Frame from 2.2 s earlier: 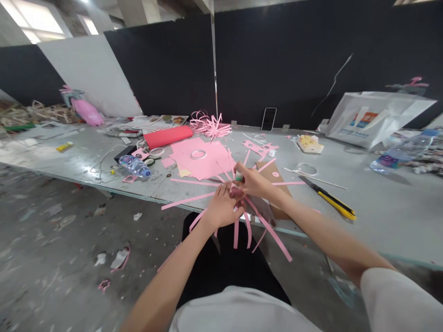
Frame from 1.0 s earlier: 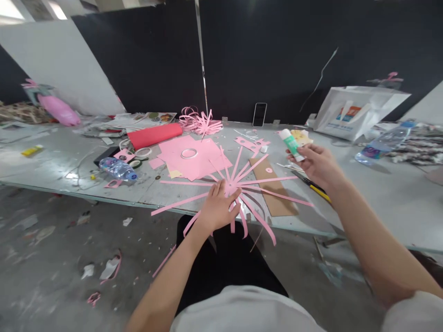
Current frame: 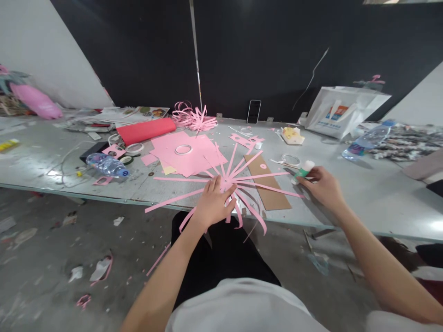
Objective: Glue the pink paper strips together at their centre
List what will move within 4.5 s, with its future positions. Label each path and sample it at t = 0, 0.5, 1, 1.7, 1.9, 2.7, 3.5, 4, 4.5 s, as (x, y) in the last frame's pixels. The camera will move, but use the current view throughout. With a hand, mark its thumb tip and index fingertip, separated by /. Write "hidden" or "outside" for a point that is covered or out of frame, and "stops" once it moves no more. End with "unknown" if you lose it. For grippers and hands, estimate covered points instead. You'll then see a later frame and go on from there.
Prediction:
small pink paper disc: (263, 166) (263, 166) (263, 165) (257, 160) (246, 162) (226, 181) stops
right hand: (296, 176)/(306, 174) (268, 169)/(270, 169) (261, 168)/(265, 167) (256, 164)/(259, 164) (245, 167)/(248, 166) (228, 178)/(229, 179) stops

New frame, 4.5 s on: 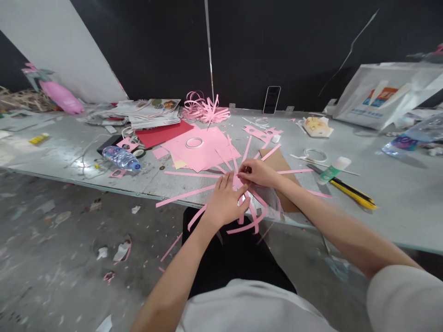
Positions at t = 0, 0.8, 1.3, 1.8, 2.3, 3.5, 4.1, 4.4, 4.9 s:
right hand: (238, 174)/(243, 177) (241, 173)/(243, 175) (253, 173)/(241, 176) stops

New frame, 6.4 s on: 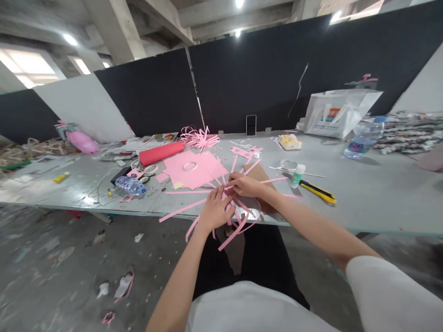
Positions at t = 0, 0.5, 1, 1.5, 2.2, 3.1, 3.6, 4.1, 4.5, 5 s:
right hand: (235, 187)/(225, 191) (234, 187)/(227, 191) (235, 187)/(228, 193) (235, 187)/(229, 190) (234, 191)/(232, 194) (246, 160)/(246, 169) (253, 156)/(253, 166) (249, 162)/(252, 170) (247, 163)/(249, 171) (244, 165)/(248, 172)

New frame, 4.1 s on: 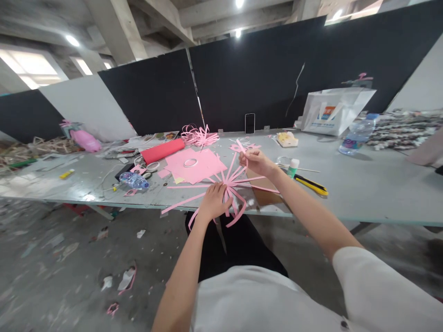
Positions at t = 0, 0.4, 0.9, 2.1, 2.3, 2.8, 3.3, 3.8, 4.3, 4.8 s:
brown cardboard piece: (263, 188) (263, 188) (263, 188) (263, 188) (263, 188) (263, 188) (263, 188) (263, 188) (263, 188) (258, 179)
left hand: (230, 198)/(227, 187) (231, 198)/(227, 187) (230, 198)/(227, 187) (230, 198)/(227, 187) (230, 198)/(226, 187) (230, 198)/(226, 187) (229, 197)/(227, 187) (226, 191)/(227, 187) (224, 183)/(224, 188) (231, 193)/(229, 184)
right hand: (245, 157)/(248, 165) (243, 158)/(245, 166) (241, 160)/(245, 167) (240, 161)/(243, 167) (240, 161)/(242, 167) (239, 162)/(243, 168) (238, 161)/(245, 167) (249, 144)/(244, 161) (245, 148)/(244, 162) (263, 210)/(252, 198)

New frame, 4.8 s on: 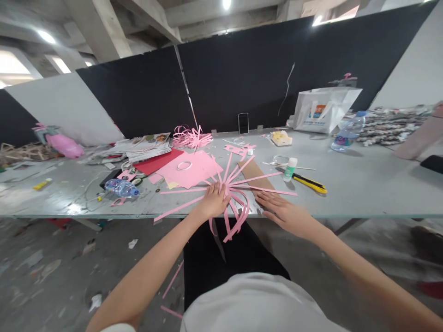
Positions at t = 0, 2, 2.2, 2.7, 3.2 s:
green and white glue stick: (290, 169) (310, 164) (310, 161) (311, 154) (311, 146)
brown cardboard piece: (258, 180) (281, 181) stops
pink paper scrap with cut-outs: (239, 148) (239, 148) (239, 148) (239, 148) (230, 145)
left hand: (229, 196)/(227, 186) (227, 198)/(224, 185) (227, 198)/(223, 185) (225, 201)/(223, 188) (223, 204)/(224, 188)
right hand: (264, 212)/(252, 200) (309, 163)/(314, 165) (316, 154)/(315, 157) (304, 156)/(303, 159) (234, 153)/(235, 145)

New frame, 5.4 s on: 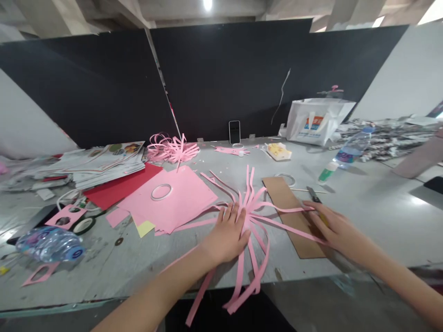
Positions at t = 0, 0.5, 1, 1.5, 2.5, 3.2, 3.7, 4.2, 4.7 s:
star of pink paper strips: (245, 214) (247, 204) (245, 213) (244, 217) (243, 220) (244, 219) (246, 220) (227, 193) (228, 188)
yellow and black utility knife: (321, 211) (324, 201) (327, 214) stops
left hand: (249, 230)/(245, 210) (250, 216)/(247, 200) (250, 234)/(247, 215) (243, 219)/(236, 214) (192, 191)/(200, 192) (245, 225)/(233, 218) (240, 223)/(237, 219) (223, 195)/(221, 191) (233, 195)/(235, 189)
right hand: (311, 214)/(300, 206) (308, 217)/(300, 202) (309, 186)/(303, 187) (279, 189)/(290, 187) (285, 186)/(294, 188) (291, 182)/(298, 189) (293, 183)/(297, 188) (293, 185)/(295, 187) (293, 182)/(302, 190)

